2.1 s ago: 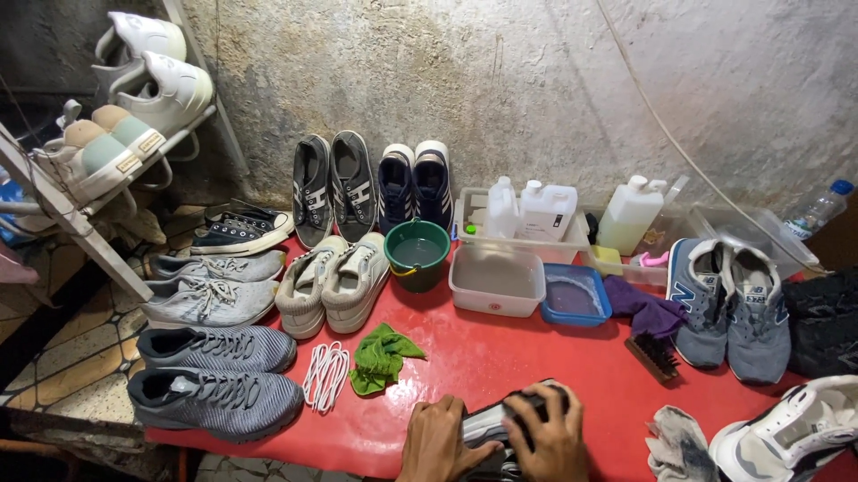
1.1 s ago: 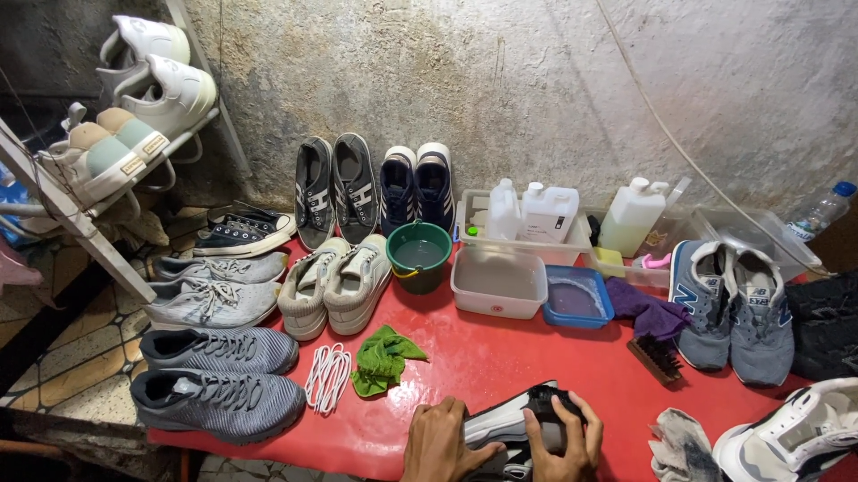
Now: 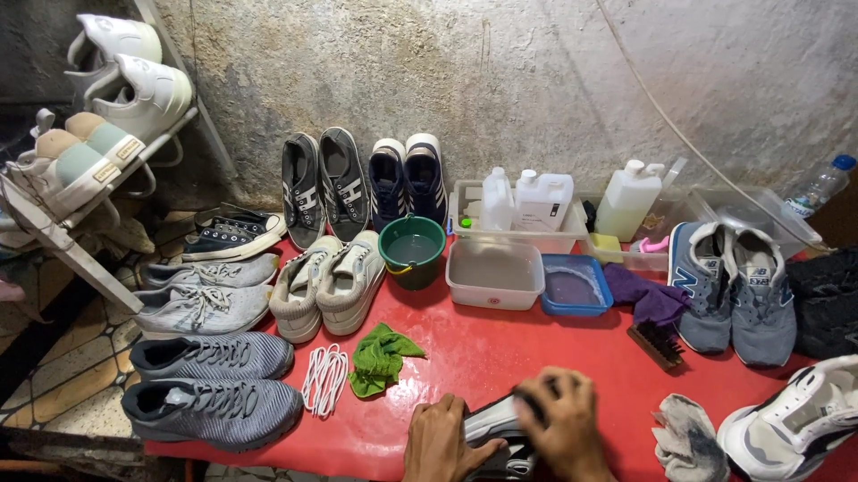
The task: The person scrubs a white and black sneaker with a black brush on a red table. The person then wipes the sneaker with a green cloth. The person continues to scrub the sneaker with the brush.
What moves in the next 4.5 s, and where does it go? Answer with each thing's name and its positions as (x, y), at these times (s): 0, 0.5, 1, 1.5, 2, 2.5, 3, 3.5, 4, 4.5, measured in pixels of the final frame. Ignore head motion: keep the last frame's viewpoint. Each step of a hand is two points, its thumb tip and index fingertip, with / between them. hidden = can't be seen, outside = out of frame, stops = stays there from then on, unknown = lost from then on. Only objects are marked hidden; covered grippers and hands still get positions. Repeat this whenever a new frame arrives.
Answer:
white and black sneaker: (503, 428) (557, 410) (559, 414) (493, 426) (491, 425) (483, 424) (556, 408) (489, 423) (509, 419) (508, 417)
black scrubbing brush: (536, 402) (492, 426) (500, 424) (524, 413) (522, 406) (512, 420) (502, 426) (525, 424) (564, 405) (564, 397)
left hand: (508, 442)/(464, 416) (473, 434)/(465, 415) (483, 437)/(465, 414) (504, 443)/(464, 414) (500, 441)/(462, 412) (499, 432)/(463, 416) (490, 434)/(461, 414) (500, 437)/(463, 417) stops
right hand: (516, 405)/(519, 387) (470, 436)/(477, 406) (477, 430)/(481, 409) (503, 407)/(506, 395) (500, 402)/(509, 389) (491, 418)/(496, 402) (478, 426)/(483, 411) (499, 422)/(507, 404) (543, 395)/(551, 383) (546, 391)/(551, 383)

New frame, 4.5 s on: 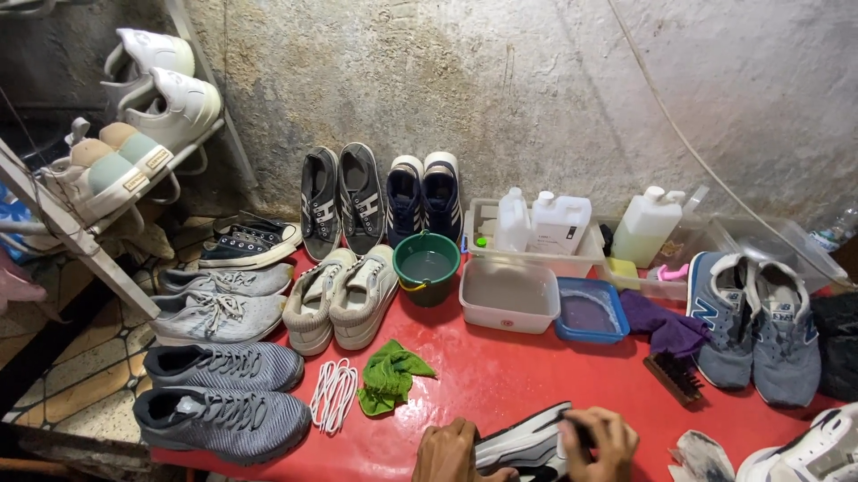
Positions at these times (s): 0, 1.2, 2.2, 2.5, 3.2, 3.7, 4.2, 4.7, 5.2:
white and black sneaker: (520, 447) (523, 449) (572, 446) (573, 448) (488, 456) (491, 452) (504, 451) (574, 445) (495, 457)
black scrubbing brush: (581, 431) (575, 408) (506, 462) (513, 466) (516, 450) (522, 441) (542, 438) (513, 459) (526, 457)
left hand: (513, 472)/(470, 436) (514, 471)/(471, 438) (486, 469)/(475, 447) (496, 473)/(473, 442) (496, 470)/(473, 443) (506, 466)/(473, 441) (510, 471)/(473, 439) (493, 466)/(473, 442) (513, 466)/(474, 444)
right hand: (561, 423)/(566, 416) (556, 405)/(563, 394) (482, 469)/(487, 447) (485, 470)/(492, 448) (493, 447)/(498, 431) (500, 435)/(505, 420) (518, 430)/(524, 416) (487, 466)/(492, 445) (503, 455)/(508, 437)

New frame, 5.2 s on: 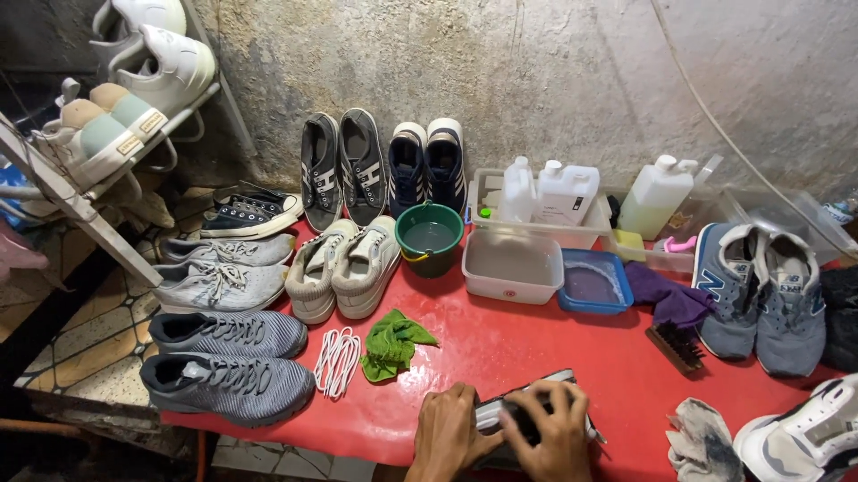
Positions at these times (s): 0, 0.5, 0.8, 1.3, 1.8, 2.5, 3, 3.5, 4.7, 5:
white and black sneaker: (493, 418) (522, 414) (524, 412) (523, 412) (512, 411) (520, 411) (521, 410) (518, 411) (503, 419) (496, 418)
black scrubbing brush: (524, 416) (581, 390) (590, 389) (575, 393) (551, 406) (568, 391) (573, 382) (566, 394) (532, 394) (527, 402)
right hand: (501, 415)/(507, 399) (562, 382)/(569, 372) (572, 386)/(577, 374) (554, 391)/(562, 378) (529, 406)/(532, 390) (546, 385)/(554, 374) (553, 382)/(564, 367) (543, 395)/(548, 383) (511, 391)/(518, 378) (504, 397)/(512, 384)

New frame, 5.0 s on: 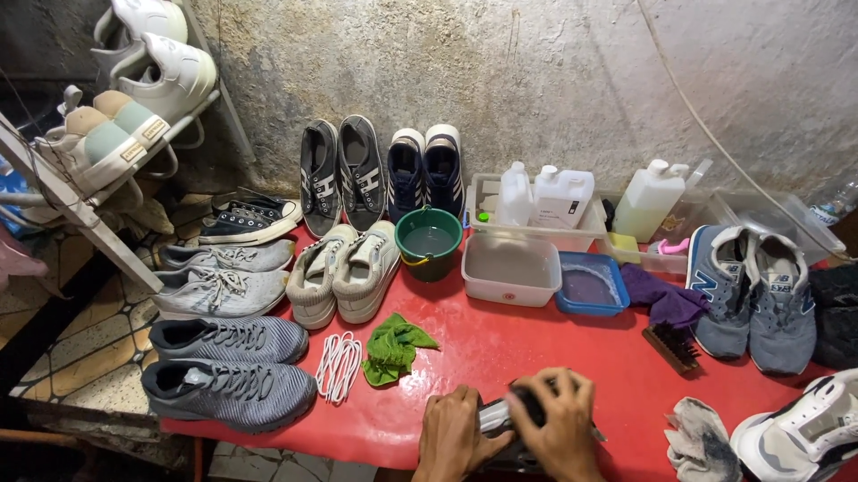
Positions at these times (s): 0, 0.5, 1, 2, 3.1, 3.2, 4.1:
white and black sneaker: (499, 420) (500, 419) (500, 421) (576, 409) (574, 406) (576, 405) (499, 417)
black scrubbing brush: (530, 404) (532, 402) (534, 404) (515, 421) (511, 418) (518, 417) (531, 403)
left hand: (511, 432)/(476, 405) (512, 434)/(477, 404) (512, 433)/(476, 405) (493, 431)/(478, 408) (486, 427)/(478, 405) (510, 430)/(476, 405) (509, 433)/(474, 404)
right hand: (507, 399)/(515, 386) (511, 399)/(518, 384) (512, 403)/(516, 389) (492, 422)/(499, 406) (487, 415)/(493, 399) (494, 417)/(497, 402) (508, 395)/(515, 385)

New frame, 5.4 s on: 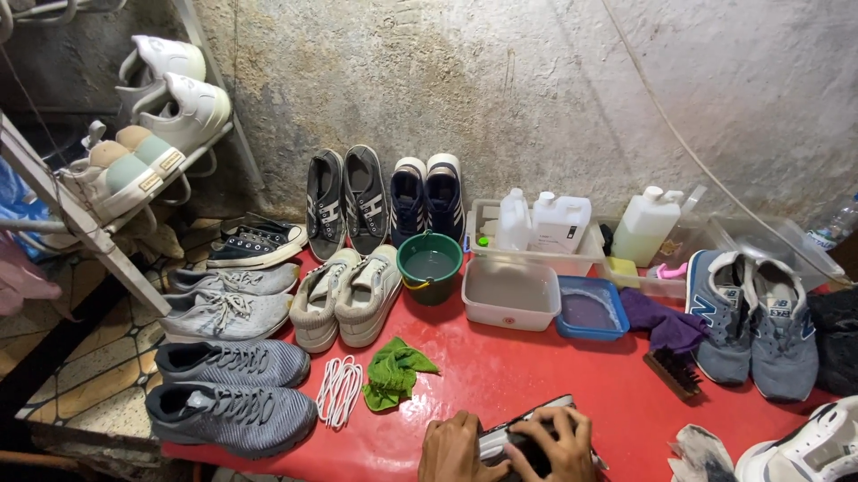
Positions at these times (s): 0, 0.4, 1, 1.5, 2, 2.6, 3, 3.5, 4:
white and black sneaker: (499, 445) (522, 437) (527, 437) (513, 436) (521, 438) (523, 440) (506, 447) (495, 449) (508, 450)
black scrubbing brush: (531, 449) (571, 428) (587, 418) (554, 427) (569, 407) (571, 404) (536, 431) (528, 432) (545, 423)
left hand: (513, 457)/(475, 434) (516, 462)/(475, 431) (517, 458)/(473, 427) (467, 442)/(471, 432) (514, 464)/(473, 429) (517, 463)/(476, 434) (515, 467)/(477, 434) (510, 466)/(476, 433) (501, 463)/(479, 436)
right hand: (506, 446)/(514, 429) (547, 421)/(552, 412) (567, 411)/(573, 404) (534, 423)/(544, 414) (548, 403)/(559, 390) (552, 398)/(559, 388) (516, 431)/(520, 413) (506, 428)/(511, 415) (523, 419)/(533, 403)

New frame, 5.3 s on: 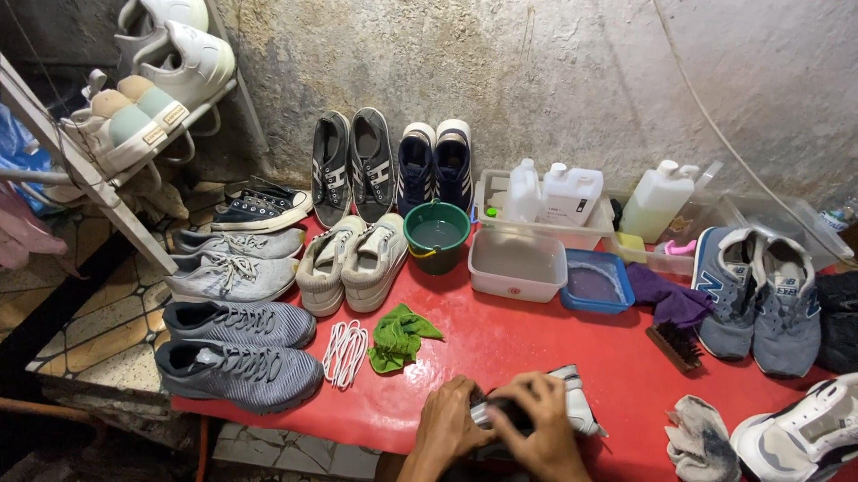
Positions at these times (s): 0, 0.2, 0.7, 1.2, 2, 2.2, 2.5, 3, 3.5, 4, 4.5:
white and black sneaker: (574, 404) (572, 404) (487, 413) (503, 414) (496, 413) (491, 415) (500, 415) (496, 414) (497, 415) (512, 413) (519, 408)
black scrubbing brush: (511, 414) (507, 413) (515, 404) (534, 395) (526, 393) (522, 403) (533, 399) (530, 406) (528, 408) (552, 392) (578, 382)
right hand: (488, 412)/(492, 398) (484, 411)/(490, 398) (494, 402)/(499, 390) (515, 392)/(522, 379) (506, 389)/(513, 377) (498, 402)/(501, 391) (511, 399)/(515, 387) (507, 410)/(510, 395) (506, 411)/(513, 396) (530, 390)/(543, 377) (557, 378)/(570, 372)

